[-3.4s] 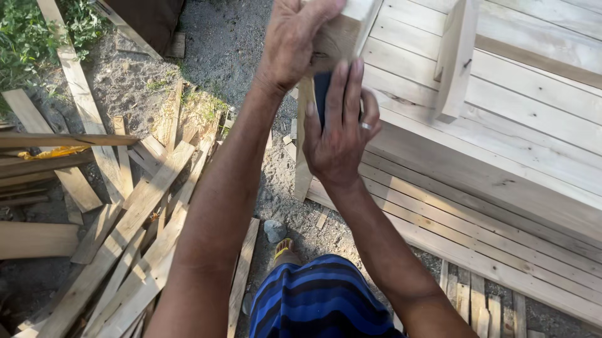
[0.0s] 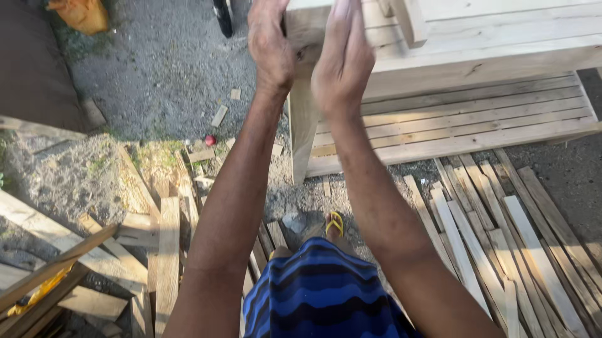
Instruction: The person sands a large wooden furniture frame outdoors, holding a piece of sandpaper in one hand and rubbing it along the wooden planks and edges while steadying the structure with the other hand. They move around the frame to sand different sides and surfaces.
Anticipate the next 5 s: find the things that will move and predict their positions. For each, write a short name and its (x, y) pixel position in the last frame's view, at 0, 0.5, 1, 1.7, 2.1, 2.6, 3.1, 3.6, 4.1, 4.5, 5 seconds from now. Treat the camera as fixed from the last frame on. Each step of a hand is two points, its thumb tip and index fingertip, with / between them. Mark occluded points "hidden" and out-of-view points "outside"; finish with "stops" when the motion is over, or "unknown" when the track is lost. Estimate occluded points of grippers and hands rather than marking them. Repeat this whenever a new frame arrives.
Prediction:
dark sandpaper piece: hidden (334, 80) (321, 108) (372, 112) (427, 100) (439, 102) (418, 109) (413, 111) (462, 101) (467, 99) (495, 71)
left hand: (276, 7)/outside (260, 40)/(271, 14) (269, 45)/(285, 27) (285, 55)/(284, 28) (399, 110)/(408, 85) (407, 87)/(407, 66) (404, 89)/(407, 66) (404, 88)/(407, 66) (404, 88)/(405, 67) (404, 88)/(405, 66) (412, 86)/(411, 57)
right hand: (338, 38)/(346, 7) (338, 107)/(346, 78) (319, 113)/(330, 91) (361, 115)/(370, 104) (453, 88)/(438, 93) (452, 101)/(439, 98) (452, 96)/(438, 93) (463, 93)/(445, 93) (477, 98)/(461, 99) (485, 94)/(468, 91) (493, 47)/(516, 67)

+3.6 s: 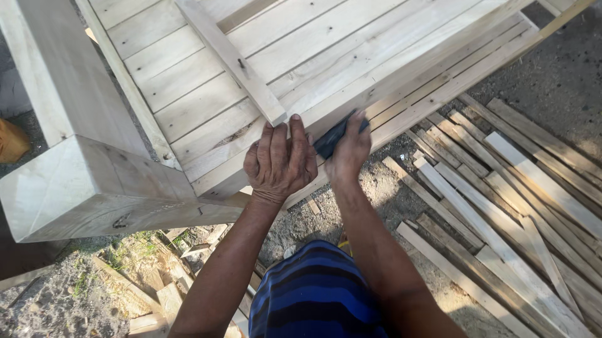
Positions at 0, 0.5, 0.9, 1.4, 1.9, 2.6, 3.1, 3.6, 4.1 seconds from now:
dark sandpaper piece: (337, 137) (382, 103) (387, 99) (397, 70) (434, 30) (338, 93) (267, 127) (348, 84) (296, 125)
wooden rail assembly with curved end brackets: (232, 54) (232, 54) (232, 54) (232, 54) (198, 18) hidden hidden hidden hidden
left hand: (306, 138)/(294, 117) (305, 139)/(293, 118) (305, 138)/(292, 118) (310, 138)/(287, 116) (235, 52)/(224, 23) (219, 15)/(216, 32) (211, 28)/(207, 34) (174, 122)/(178, 84) (152, 194)/(73, 199)
right hand: (376, 103)/(362, 102) (395, 98)/(382, 98) (402, 89)/(385, 89) (382, 47)/(417, 56) (416, 8)/(441, 17) (308, 125)/(303, 79) (237, 178)/(221, 143) (307, 118)/(302, 80) (276, 155)/(235, 113)

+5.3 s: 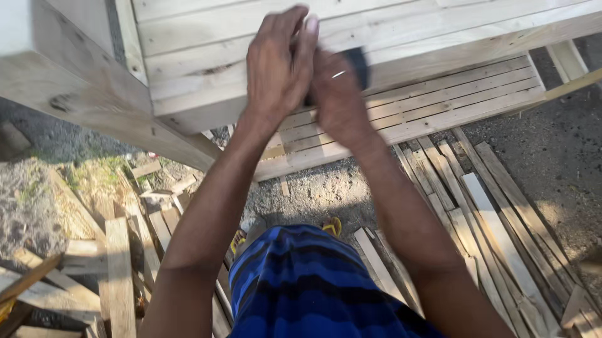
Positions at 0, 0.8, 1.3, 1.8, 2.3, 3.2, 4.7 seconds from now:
dark sandpaper piece: (348, 71) (546, 28) (507, 35) (591, 15) outside (453, 80) (532, 66)
left hand: (313, 31)/(309, 18) (405, 41)/outside outside outside outside (510, 40)/(524, 17) (512, 46)/(536, 23)
right hand: (329, 86)/(316, 53) (485, 36)/outside (456, 44)/outside (534, 28)/outside (559, 18)/outside (490, 65)/(477, 74) (550, 58)/(526, 71)

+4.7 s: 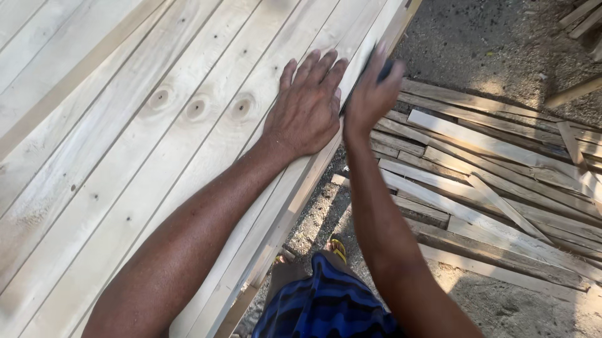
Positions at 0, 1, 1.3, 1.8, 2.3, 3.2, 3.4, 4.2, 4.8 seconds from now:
dark sandpaper piece: (369, 77) (364, 75) (344, 110) (372, 53) (360, 75) (345, 100) (378, 41) (368, 56) (328, 122)
right hand: (376, 65)/(368, 80) (379, 58)/(370, 73) (366, 75)/(356, 89) (385, 49)/(375, 59) (370, 73)/(360, 86) (364, 77)/(354, 90) (387, 44)/(375, 59) (379, 57)/(366, 69) (357, 86)/(350, 81)

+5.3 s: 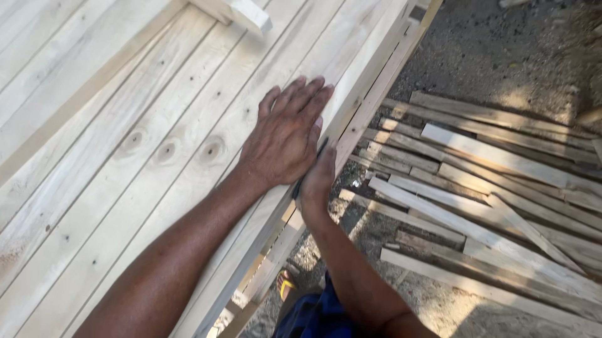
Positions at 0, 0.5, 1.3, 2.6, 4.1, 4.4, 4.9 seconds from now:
dark sandpaper piece: (310, 167) (304, 177) (374, 70) (345, 109) (330, 146) (370, 73) (340, 127)
right hand: (338, 128)/(340, 115) (340, 136)/(338, 126) (389, 63)/(376, 76) (368, 87)/(364, 94) (356, 114)/(349, 121) (382, 82)/(372, 90) (360, 109)/(355, 114)

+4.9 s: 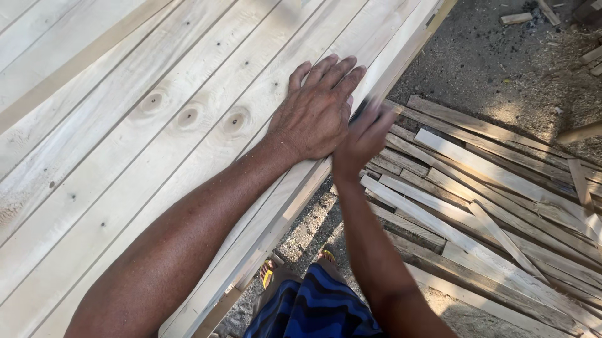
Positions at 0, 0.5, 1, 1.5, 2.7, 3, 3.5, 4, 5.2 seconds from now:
dark sandpaper piece: (357, 115) (316, 174) (333, 147) (372, 82) (383, 80) (320, 160) (327, 149) (360, 109) (284, 195)
left hand: (345, 102)/(356, 68) (344, 105)/(355, 70) (344, 102)/(356, 67) (340, 100)/(353, 67) (334, 97)/(351, 66) (334, 96)/(349, 67) (335, 95)/(346, 69) (346, 85)/(350, 67) (265, 187)/(244, 133)
right hand: (381, 98)/(373, 103) (362, 118)/(355, 123) (371, 101)/(363, 108) (393, 78)/(384, 88) (402, 77)/(387, 85) (361, 117)/(351, 126) (361, 115)/(352, 125) (377, 103)/(367, 110) (286, 154)/(292, 154)

